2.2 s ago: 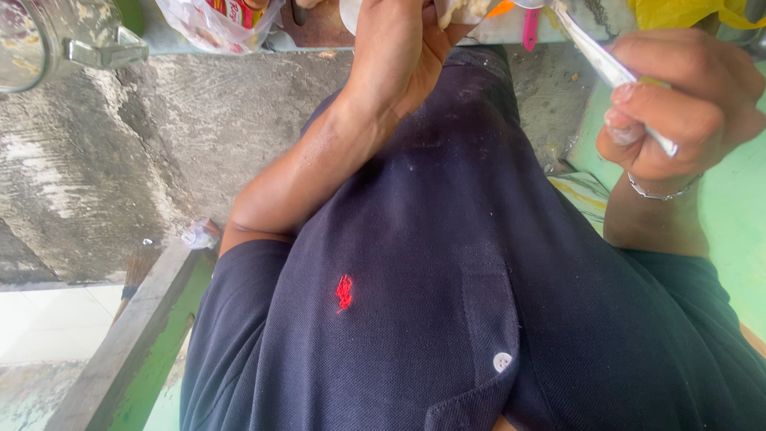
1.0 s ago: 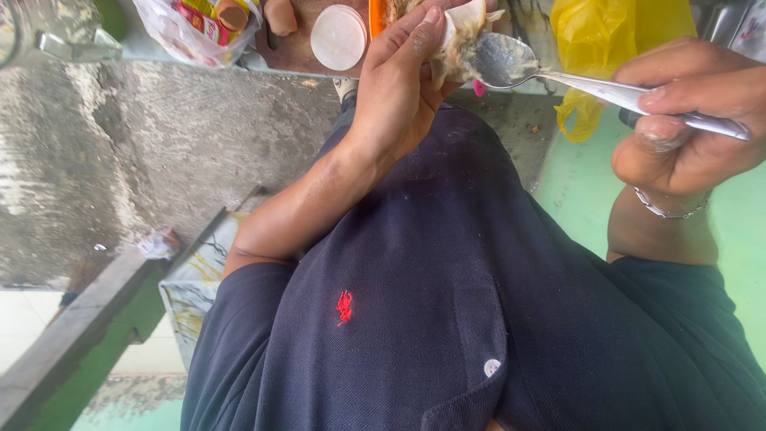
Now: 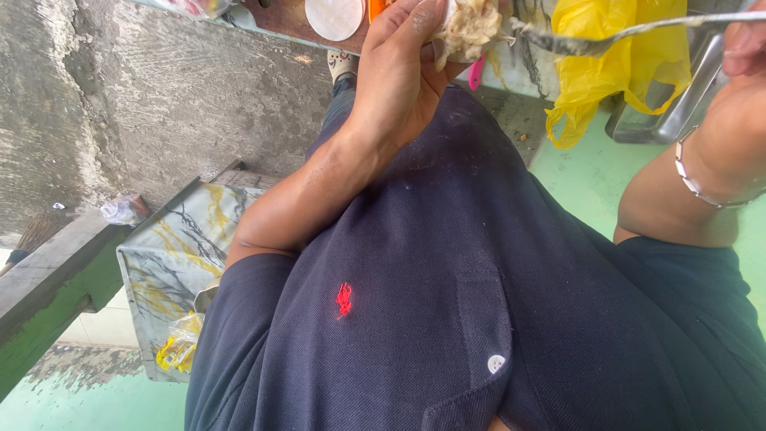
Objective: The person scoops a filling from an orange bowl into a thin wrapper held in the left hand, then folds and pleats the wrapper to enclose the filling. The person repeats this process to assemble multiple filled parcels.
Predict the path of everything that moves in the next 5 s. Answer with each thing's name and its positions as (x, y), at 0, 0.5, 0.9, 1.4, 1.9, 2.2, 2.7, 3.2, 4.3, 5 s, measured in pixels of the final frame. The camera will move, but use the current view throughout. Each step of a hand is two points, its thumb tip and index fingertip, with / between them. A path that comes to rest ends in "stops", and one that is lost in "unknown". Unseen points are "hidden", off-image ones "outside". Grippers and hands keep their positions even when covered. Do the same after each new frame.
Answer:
metal spoon: (640, 29) (570, 9) (556, 13) (558, 19) (591, 23) (579, 39) (577, 54) (533, 28) (564, 38) (631, 19)
dumpling wrapper with filling: (469, 26) (465, 25) (459, 30) (458, 36) (459, 44) (459, 51) (461, 53) (457, 41) (431, 28) (431, 27)
left hand: outside outside (427, 1)/outside (424, 10)/(454, 12) (432, 18)/(462, 17) (433, 20)/(461, 22) (435, 14)/(455, 26) (426, 14)/(439, 19) outside (399, 3)/(418, 0)
right hand: (706, 49)/(712, 26) (693, 29)/(691, 12) (688, 29)/(684, 14) (704, 38)/(693, 23) (695, 47)/(681, 31) (691, 53)/(675, 38) (676, 68)/(660, 51) (711, 36)/(679, 25) (685, 37)/(660, 35) (726, 42)/(682, 20)

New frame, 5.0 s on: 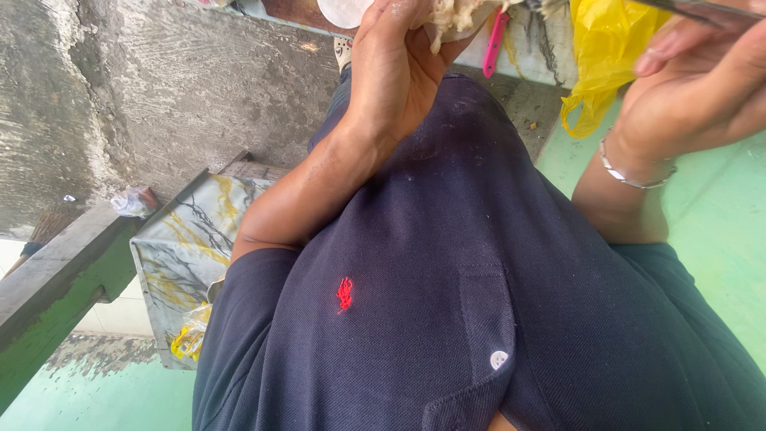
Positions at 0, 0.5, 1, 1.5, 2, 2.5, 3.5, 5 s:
metal spoon: (664, 5) (653, 8) outside outside (461, 0) (453, 13) outside (661, 2)
dumpling wrapper with filling: (452, 16) (444, 16) (352, 14) (352, 23) (335, 21) (328, 6) outside outside
left hand: outside outside outside (316, 8)/outside (299, 4)/outside outside outside outside
right hand: outside/(720, 5) (688, 13)/(673, 13) unknown

